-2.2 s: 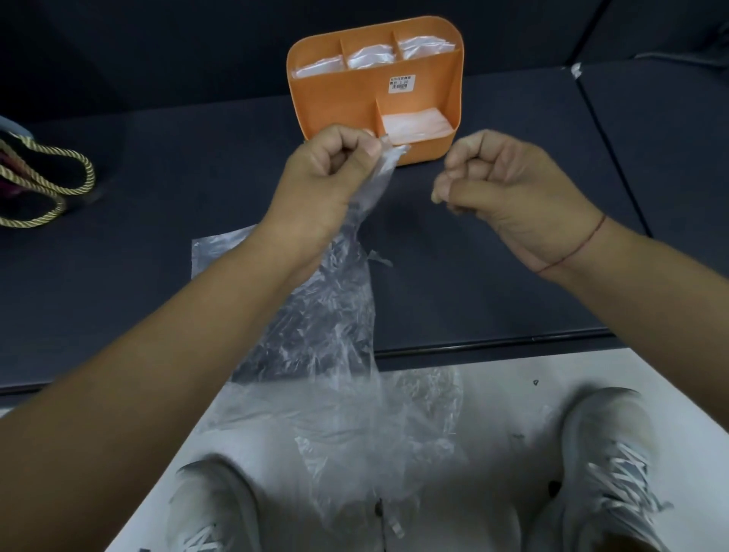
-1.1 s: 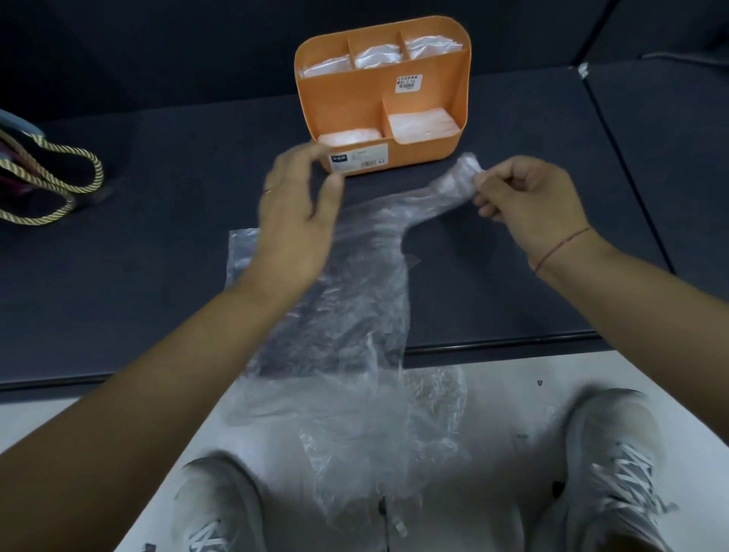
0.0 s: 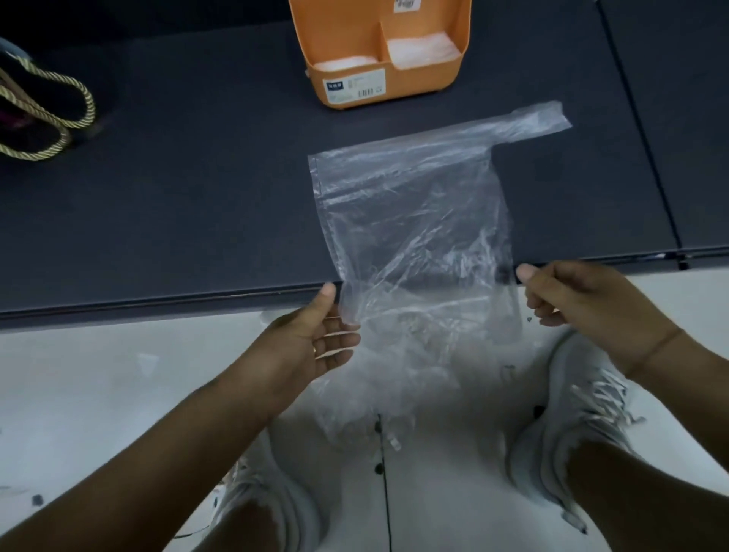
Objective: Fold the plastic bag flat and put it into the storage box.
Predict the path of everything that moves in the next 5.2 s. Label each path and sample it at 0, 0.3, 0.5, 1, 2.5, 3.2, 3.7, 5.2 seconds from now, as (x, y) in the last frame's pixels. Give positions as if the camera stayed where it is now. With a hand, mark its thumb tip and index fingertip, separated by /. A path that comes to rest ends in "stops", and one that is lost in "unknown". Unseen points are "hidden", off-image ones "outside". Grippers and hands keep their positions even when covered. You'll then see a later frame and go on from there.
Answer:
clear plastic bag: (416, 233) (417, 237) (418, 229) (405, 231) (397, 235) (397, 227) (405, 232) (377, 227)
left hand: (333, 285)/(353, 310) (354, 295)/(357, 305) (354, 292)/(357, 301) (318, 293)/(322, 298) (320, 300)/(323, 313) (322, 293)/(324, 304) (343, 262)/(327, 212) (318, 294)/(326, 278)
right hand: (515, 266)/(526, 301) (479, 345)/(476, 308) (499, 319)/(486, 302) (609, 265)/(609, 256) (580, 259)/(583, 275) (584, 251)/(585, 262) (597, 213)/(600, 189) (497, 277)/(487, 269)

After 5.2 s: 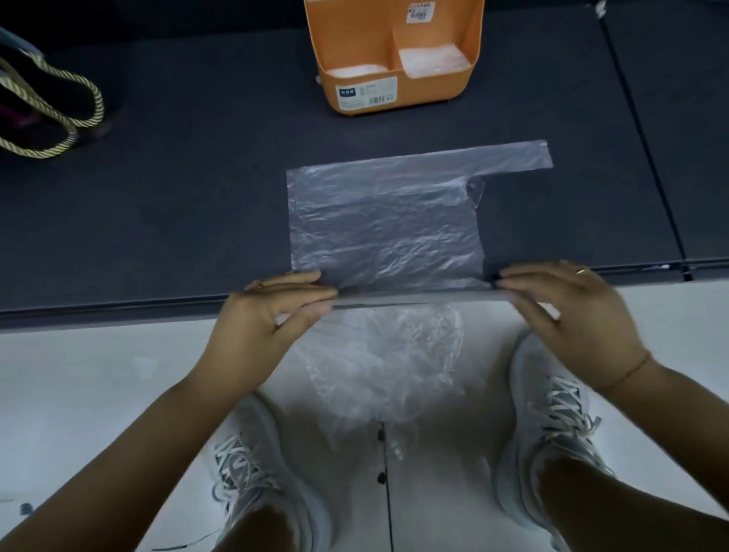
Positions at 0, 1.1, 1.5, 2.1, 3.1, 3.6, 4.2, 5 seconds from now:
clear plastic bag: (390, 233) (382, 202) (369, 207) (382, 206) (392, 207) (390, 201) (405, 195) (423, 199)
left hand: (330, 299)/(338, 283) (335, 181)/(334, 142) (350, 223)/(309, 168) (396, 267)/(382, 205) (315, 239)/(324, 233) (301, 188)/(299, 200) (365, 232)/(343, 182) (345, 244)/(303, 195)
right hand: (508, 285)/(497, 278) (423, 162)/(405, 134) (385, 222)/(409, 160) (446, 239)/(451, 236) (459, 209)/(456, 216) (456, 178)/(461, 189) (370, 242)/(368, 189) (535, 180)/(564, 160)

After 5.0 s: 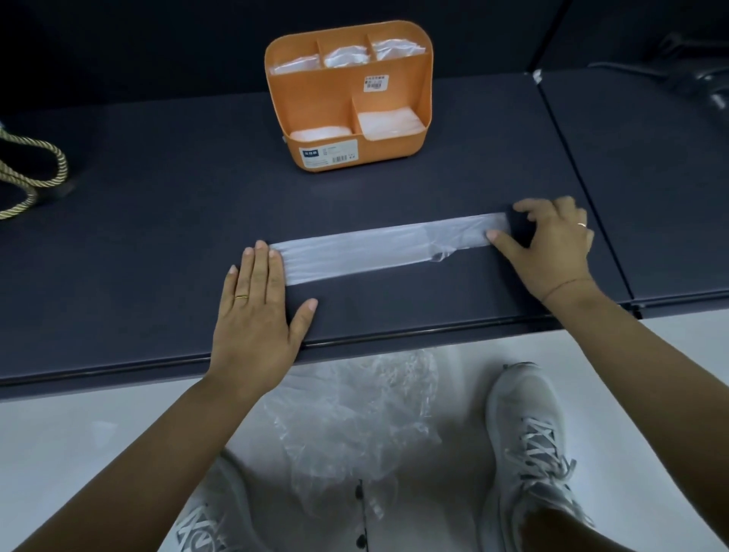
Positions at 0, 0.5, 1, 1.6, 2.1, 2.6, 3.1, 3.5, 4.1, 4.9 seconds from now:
clear plastic bag: (387, 248) (386, 252) (381, 256) (356, 279) (327, 275) (328, 271) (351, 275) (361, 275) (347, 288) (348, 294)
left hand: (311, 297)/(269, 248) (309, 298)/(272, 246) (278, 278)/(271, 223) (450, 319)/(430, 254) (402, 261)/(421, 239) (272, 224)/(291, 233) (299, 237)/(300, 236) (328, 259)/(314, 224) (383, 340)/(367, 354) (364, 339)/(365, 306)
right hand: (491, 227)/(516, 207) (498, 228)/(503, 228) (483, 247)/(484, 245) (477, 314)/(442, 283) (388, 310)/(372, 297) (367, 283)/(381, 294) (392, 274)/(405, 284) (413, 283)/(413, 268) (393, 316)/(394, 304) (403, 359)/(357, 281)

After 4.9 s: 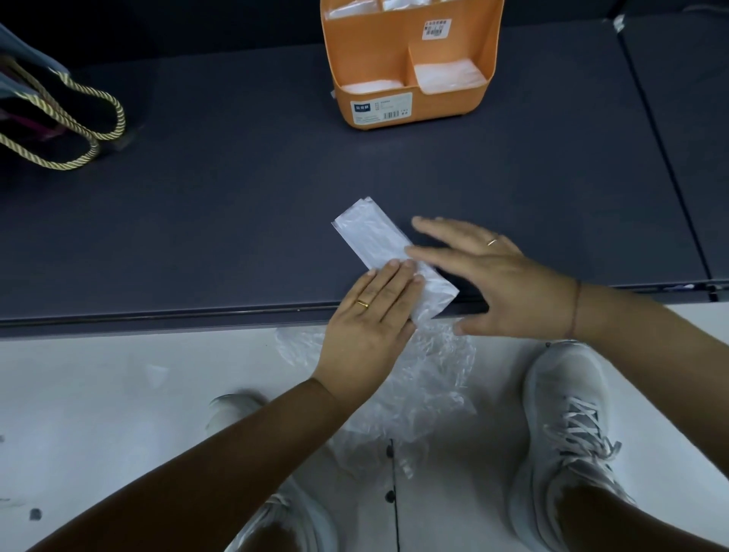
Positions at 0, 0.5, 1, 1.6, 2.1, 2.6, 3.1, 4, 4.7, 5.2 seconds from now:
clear plastic bag: (394, 257) (391, 256) (381, 244) (377, 243) (374, 247) (384, 248) (408, 251) (464, 215) (460, 210) (407, 148)
orange storage box: (411, 47) (411, 47) (411, 47) (411, 47) (411, 47) (411, 47) (411, 47) (411, 47) (396, 52) (384, 118)
left hand: (408, 304)/(410, 271) (410, 298)/(417, 275) (383, 257)/(371, 241) (358, 241)/(322, 189) (375, 259)/(358, 213) (390, 250)/(350, 212) (395, 238)/(391, 233) (382, 128)/(366, 77) (358, 112)/(358, 103) (382, 203)/(339, 135)
right hand: (447, 326)/(406, 244) (427, 317)/(409, 261) (400, 242)/(403, 246) (383, 231)/(397, 242) (381, 233)/(395, 249) (396, 249)/(403, 236) (430, 235)/(435, 211) (480, 221)/(475, 221) (479, 215)/(474, 218) (436, 142)/(431, 147)

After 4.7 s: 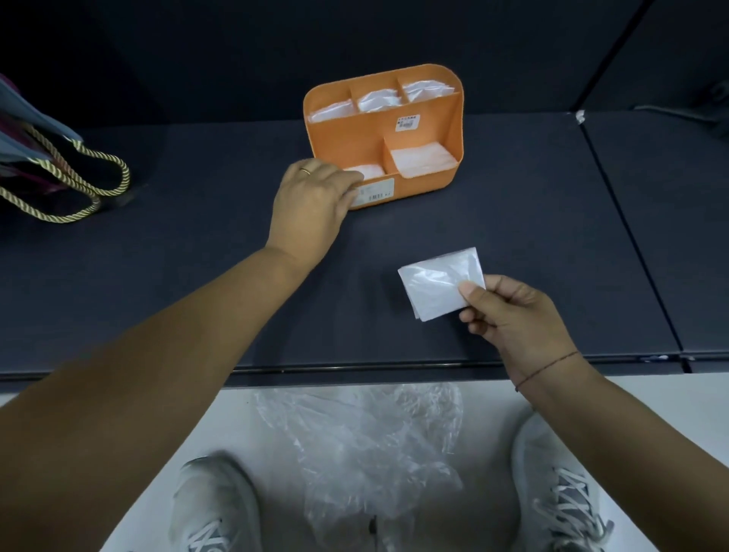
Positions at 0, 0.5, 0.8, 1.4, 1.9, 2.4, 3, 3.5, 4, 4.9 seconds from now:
clear plastic bag: (442, 283) (392, 225) (364, 245) (382, 275) (380, 270) (343, 156) stops
orange storage box: (385, 135) (372, 199) (376, 201) (382, 221) (381, 218) (364, 187) (369, 140) (376, 123) stops
clear plastic bag: (359, 446) (359, 446) (359, 446) (359, 446) (359, 446) (359, 446) (350, 439) (384, 305) (424, 298) (359, 249)
left hand: (349, 185)/(350, 176) (369, 273)/(330, 211) (374, 265)/(296, 171) (392, 292)/(320, 216) (394, 288)/(322, 207) (366, 263)/(363, 215) (362, 223)/(362, 158) (358, 155)/(365, 155) (378, 282)/(371, 293) (283, 219)/(343, 240)
right hand: (461, 283)/(456, 286) (420, 217)/(415, 222) (385, 235)/(385, 227) (393, 286)/(389, 274) (385, 275)/(395, 245) (377, 295)/(372, 249) (368, 439)/(372, 422) (421, 259)/(444, 285) (432, 275)/(474, 283) (377, 275)/(381, 224)

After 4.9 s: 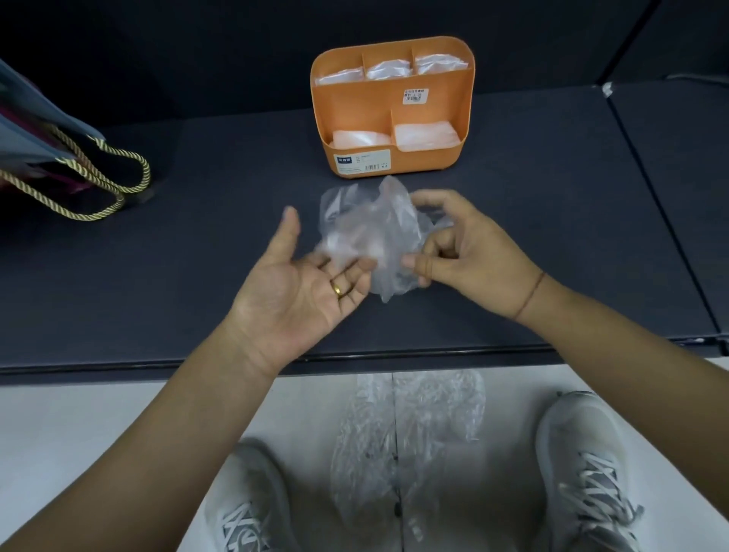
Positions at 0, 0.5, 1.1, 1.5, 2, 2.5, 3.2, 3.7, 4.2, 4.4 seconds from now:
clear plastic bag: (382, 237) (413, 275) (389, 321) (387, 325) (380, 291) (390, 308) (397, 327) (340, 309) (330, 313) (338, 315)
left hand: (304, 209)/(364, 228) (367, 272)/(364, 281) (329, 244)/(359, 270) (379, 256)/(376, 248) (310, 223)/(316, 241) (299, 232)/(313, 242) (416, 212)/(409, 220) (301, 223)/(304, 235) (284, 223)/(292, 232) (279, 224)/(287, 236)
right hand: (399, 262)/(402, 210) (425, 199)/(452, 241) (428, 309)/(433, 245) (443, 263)/(447, 268) (461, 221)/(439, 225) (496, 211)/(504, 217) (400, 172)/(406, 185) (444, 257)/(451, 208) (451, 221)/(459, 254) (504, 202)/(477, 235)

